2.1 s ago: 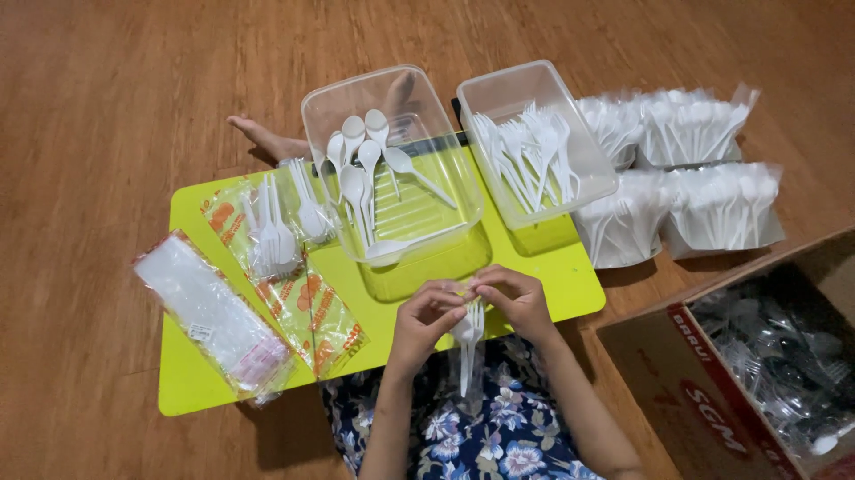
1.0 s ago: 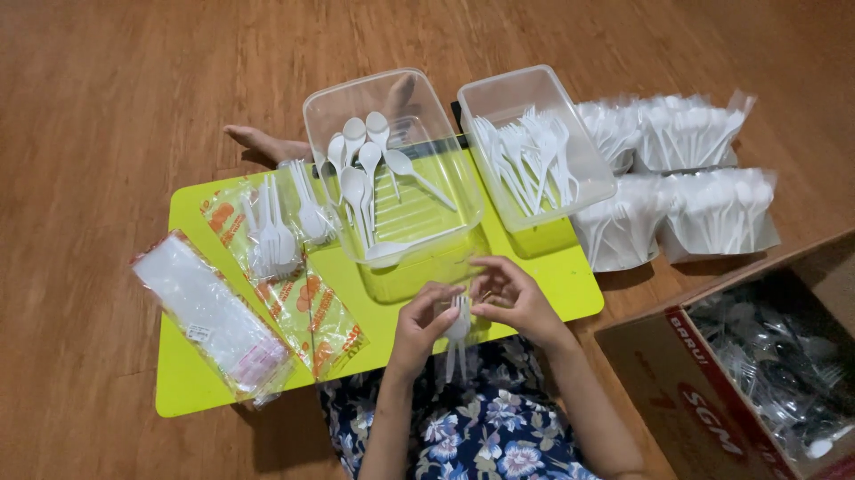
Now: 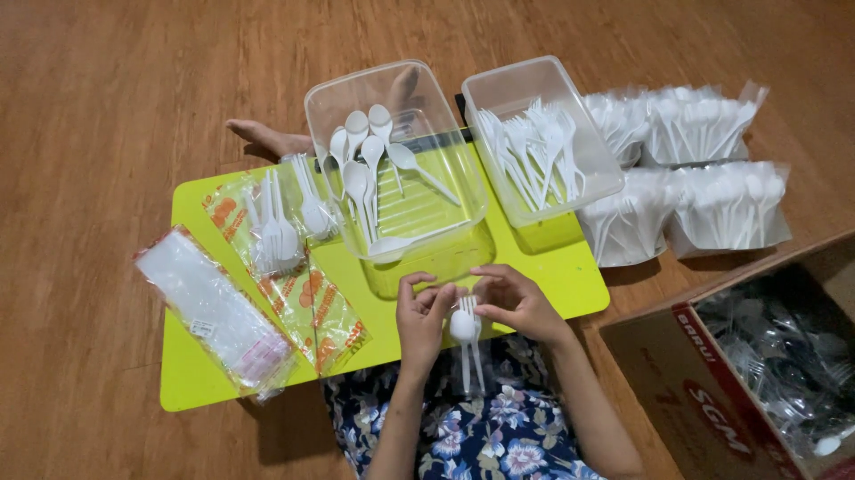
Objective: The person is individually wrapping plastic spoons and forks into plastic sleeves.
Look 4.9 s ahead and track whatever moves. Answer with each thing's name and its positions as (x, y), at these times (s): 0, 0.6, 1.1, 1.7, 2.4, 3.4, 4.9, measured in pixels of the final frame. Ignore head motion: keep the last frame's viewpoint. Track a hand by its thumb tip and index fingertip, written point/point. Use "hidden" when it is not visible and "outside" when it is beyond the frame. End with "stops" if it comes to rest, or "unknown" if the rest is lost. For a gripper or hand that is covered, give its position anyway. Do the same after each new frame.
clear sleeve with white spoon and fork: (466, 340) (468, 334) (476, 336) (477, 337) (465, 337) (450, 352) (403, 299)
left hand: (451, 285)/(433, 275) (458, 294)/(453, 280) (472, 326)/(463, 289) (472, 342)/(470, 325) (469, 347)/(458, 348) (428, 342)/(431, 316) (393, 333)/(399, 325)
right hand: (478, 313)/(475, 270) (478, 301)/(471, 282) (483, 313)/(478, 286) (491, 332)/(480, 318) (466, 321)/(447, 294) (455, 380)/(435, 268) (422, 342)/(421, 321)

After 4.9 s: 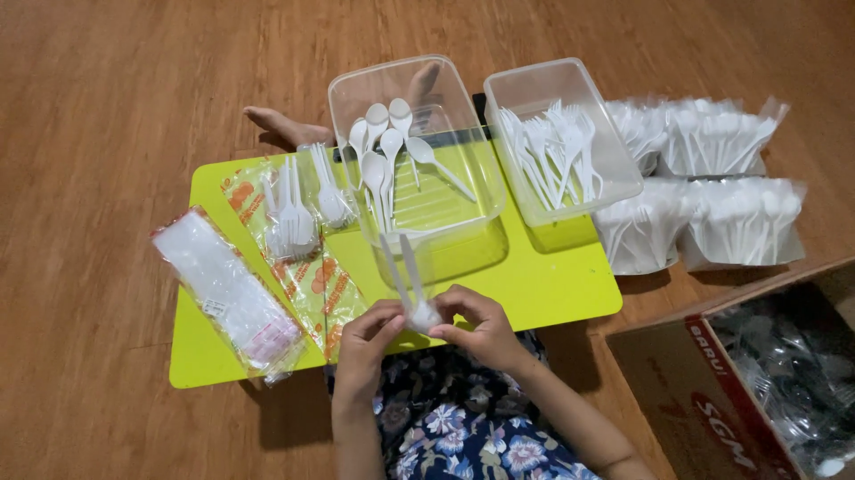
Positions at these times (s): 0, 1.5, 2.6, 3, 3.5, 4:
clear sleeve with white spoon and fork: (414, 291) (424, 287) (314, 183) (318, 190) (322, 199) (320, 192)
left hand: (402, 323)/(408, 316) (436, 323)/(427, 299) (322, 208)/(306, 189) (318, 205)/(322, 178) (317, 209)/(325, 191) (315, 236)/(321, 198)
right hand: (431, 334)/(431, 313) (450, 305)/(451, 293) (449, 297)/(437, 295) (448, 296)/(437, 295) (449, 297)/(437, 297) (441, 304)/(429, 303)

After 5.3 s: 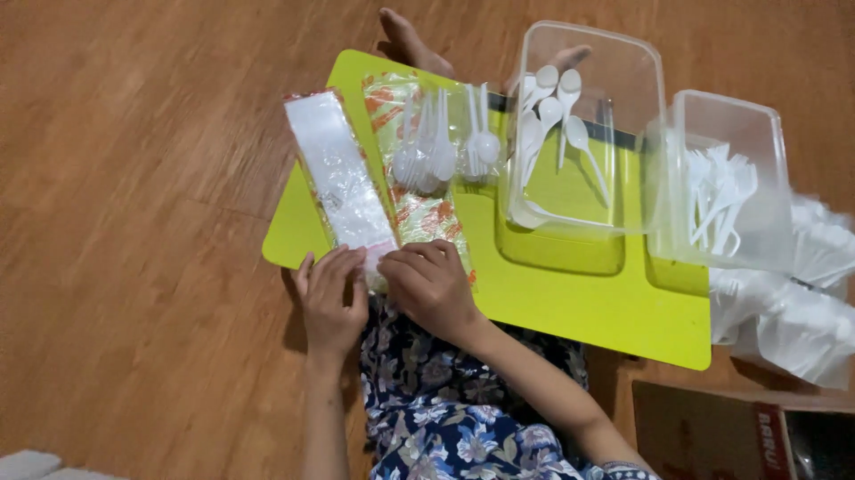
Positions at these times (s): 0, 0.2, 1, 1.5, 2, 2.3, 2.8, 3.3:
empty clear plastic sleeve: hidden (398, 264) (560, 288) (603, 338) (621, 309) (618, 313) (562, 305) (568, 308)
white plastic fork: hidden hidden hidden hidden (683, 187) (726, 172) (677, 267) (663, 266)
left hand: (363, 271)/(365, 253) (361, 261)/(367, 253) (557, 284)/(550, 225) (615, 304)/(615, 265) (582, 270)/(586, 259) (587, 263)/(583, 255) (592, 269)/(579, 254) (600, 289)/(604, 269)
right hand: (385, 269)/(377, 265) (443, 274)/(435, 269) (578, 253)/(589, 246) (631, 250)/(641, 256) (676, 204)/(683, 197) (706, 191)/(744, 168) (669, 270)/(706, 254) (654, 271)/(719, 257)

